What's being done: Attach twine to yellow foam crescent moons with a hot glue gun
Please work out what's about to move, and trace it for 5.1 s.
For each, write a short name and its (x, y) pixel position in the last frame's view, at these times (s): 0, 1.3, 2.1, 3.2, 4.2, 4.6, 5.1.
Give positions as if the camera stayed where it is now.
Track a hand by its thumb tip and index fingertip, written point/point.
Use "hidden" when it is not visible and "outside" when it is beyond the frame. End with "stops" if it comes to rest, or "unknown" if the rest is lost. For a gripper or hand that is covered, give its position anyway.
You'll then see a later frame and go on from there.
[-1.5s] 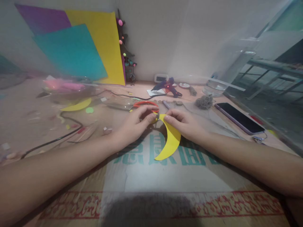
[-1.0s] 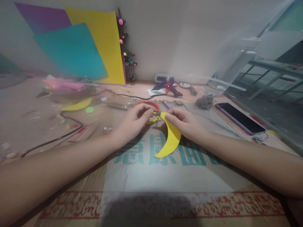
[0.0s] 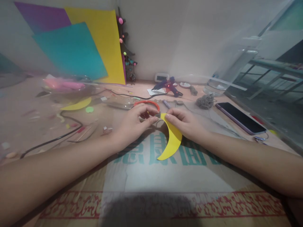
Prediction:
yellow foam crescent moon: (175, 139) (175, 140) (174, 141) (173, 141) (171, 142) (171, 141) (165, 139)
left hand: (158, 117)/(158, 115) (158, 117)/(157, 117) (158, 118)/(156, 119) (159, 117)/(157, 115) (158, 116)/(156, 118) (158, 113)/(156, 117) (155, 110)/(154, 114)

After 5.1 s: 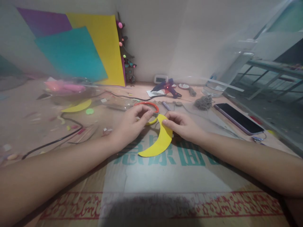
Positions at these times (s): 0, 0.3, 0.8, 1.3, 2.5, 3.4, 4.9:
yellow foam crescent moon: (164, 140) (166, 138) (166, 140) (170, 115) (162, 115) (164, 131) (162, 120)
twine strand: (157, 123) (157, 123) (158, 123) hidden (158, 115) (154, 126) (152, 126)
blue hot glue gun: (166, 86) (166, 86) (166, 86) (166, 86) (166, 86) (166, 86) (194, 111)
left hand: (153, 112)/(153, 116) (155, 115)/(156, 113) (155, 115)/(155, 116) (158, 121)/(158, 123) (153, 111)/(153, 119) (154, 114)/(153, 115) (154, 114)/(148, 117)
right hand: (161, 121)/(163, 126) (162, 118)/(166, 125) (161, 119)/(166, 126) (173, 111)/(179, 111) (174, 104)/(174, 103) (194, 91)/(194, 94) (180, 114)/(178, 118)

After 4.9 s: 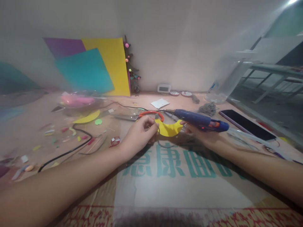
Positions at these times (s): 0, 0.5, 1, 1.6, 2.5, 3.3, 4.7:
twine strand: (159, 136) (162, 135) (161, 133) (162, 134) (162, 134) (162, 134) (161, 142)
blue hot glue gun: (200, 120) (193, 128) (191, 129) (191, 128) (191, 129) (190, 129) (192, 120)
left hand: (161, 124)/(155, 127) (160, 126)/(154, 130) (160, 129)/(155, 133) stops
right hand: (186, 123)/(184, 127) (181, 133)/(182, 132) (181, 133)/(185, 133) (180, 133)/(183, 133) (180, 133)/(182, 132) (180, 133)/(182, 132) (184, 122)/(188, 133)

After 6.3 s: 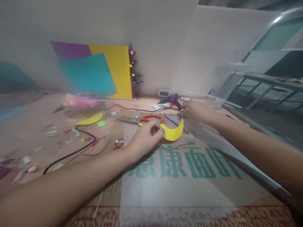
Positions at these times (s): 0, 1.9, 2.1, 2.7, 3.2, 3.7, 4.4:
yellow foam crescent moon: (173, 134) (169, 144) (173, 149) (174, 152) (175, 152) (175, 152) (177, 155)
twine strand: (163, 131) (176, 124) (175, 123) (170, 129) (169, 128) (169, 129) (171, 133)
left hand: (164, 130)/(160, 133) (162, 123)/(159, 127) (166, 125)/(162, 128) (166, 130)/(163, 129) (167, 130)/(163, 131) (166, 130)/(163, 131) (169, 133)/(165, 135)
right hand: (179, 110)/(181, 112) (199, 127)/(198, 128) (187, 123)/(182, 122) (172, 129)/(167, 127) (171, 128)/(170, 127) unknown

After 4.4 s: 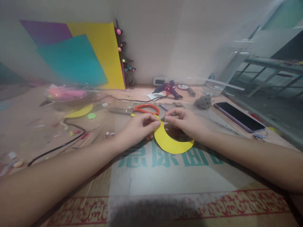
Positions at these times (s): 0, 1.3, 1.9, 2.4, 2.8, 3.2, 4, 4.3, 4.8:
twine strand: (163, 122) (162, 124) (162, 123) (161, 126) (161, 128) (160, 126) (160, 130) (160, 129) (160, 127)
right hand: (163, 117)/(166, 119) (163, 120)/(165, 121) (162, 122)/(164, 122) (160, 126)/(163, 127) (159, 128)/(163, 129) (159, 130)/(165, 131) (160, 131)/(163, 133) (159, 132)/(164, 133) (159, 130)/(164, 130)

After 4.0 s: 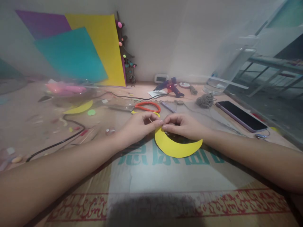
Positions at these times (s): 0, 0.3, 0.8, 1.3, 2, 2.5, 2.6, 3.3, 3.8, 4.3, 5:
yellow foam crescent moon: (172, 149) (172, 149) (172, 146) (172, 142) (171, 143) (173, 142) (175, 142) (157, 138) (156, 137) (156, 137) (156, 140)
twine strand: (161, 127) (161, 127) (161, 125) (163, 121) (162, 121) (163, 117) (162, 118) (163, 119) (163, 120) (162, 121) (167, 125)
right hand: (161, 129)/(165, 131) (160, 130)/(165, 131) (161, 128)/(166, 128) (163, 122)/(167, 122) (163, 119)/(165, 120) (165, 115)/(163, 117) (164, 118)/(160, 120) (164, 117)/(166, 121) (162, 116)/(164, 122) (161, 116)/(164, 122) (183, 93)/(185, 95)

